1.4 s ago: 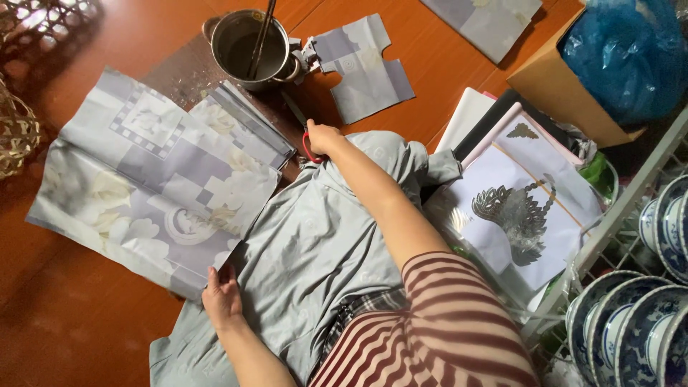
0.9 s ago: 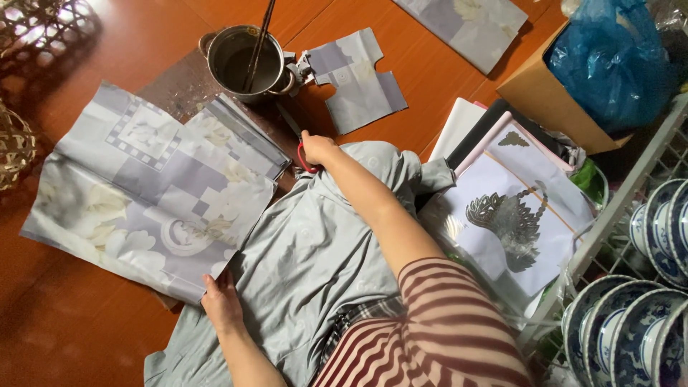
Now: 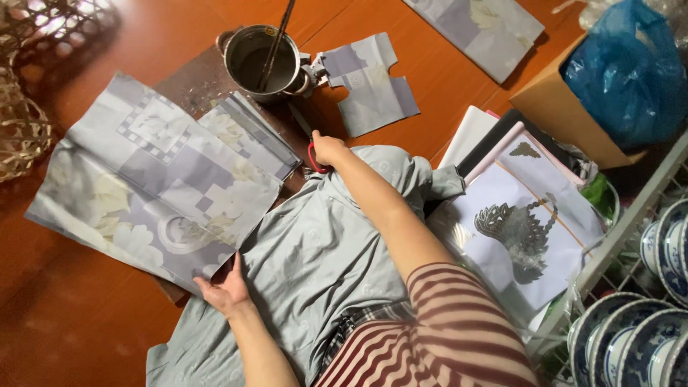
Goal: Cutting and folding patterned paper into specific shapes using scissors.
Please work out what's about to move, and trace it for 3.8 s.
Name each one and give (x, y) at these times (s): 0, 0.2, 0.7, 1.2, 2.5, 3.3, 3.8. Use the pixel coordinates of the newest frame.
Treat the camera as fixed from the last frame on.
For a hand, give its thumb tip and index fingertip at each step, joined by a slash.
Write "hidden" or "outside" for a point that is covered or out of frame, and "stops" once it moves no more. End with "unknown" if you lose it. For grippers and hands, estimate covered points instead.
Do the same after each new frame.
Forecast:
large lavender floral patterned paper sheet: (154, 187) (154, 190) (161, 183) (162, 190) (163, 192) (161, 195) (162, 202)
red-handled scissors: (311, 142) (311, 142) (319, 149) (284, 271) (262, 253) (253, 262) (244, 251)
left hand: (192, 275)/(198, 253) (196, 277)/(201, 256) (209, 257)/(212, 243) (198, 255)/(215, 247) (221, 252)/(225, 246) (219, 246)/(230, 241) (214, 252)/(217, 248)
right hand: (322, 156)/(319, 137) (321, 155)/(320, 137) (324, 160)/(331, 152) (287, 267)/(283, 280) (259, 255)/(261, 262) (250, 260)/(254, 269) (237, 250)/(246, 260)

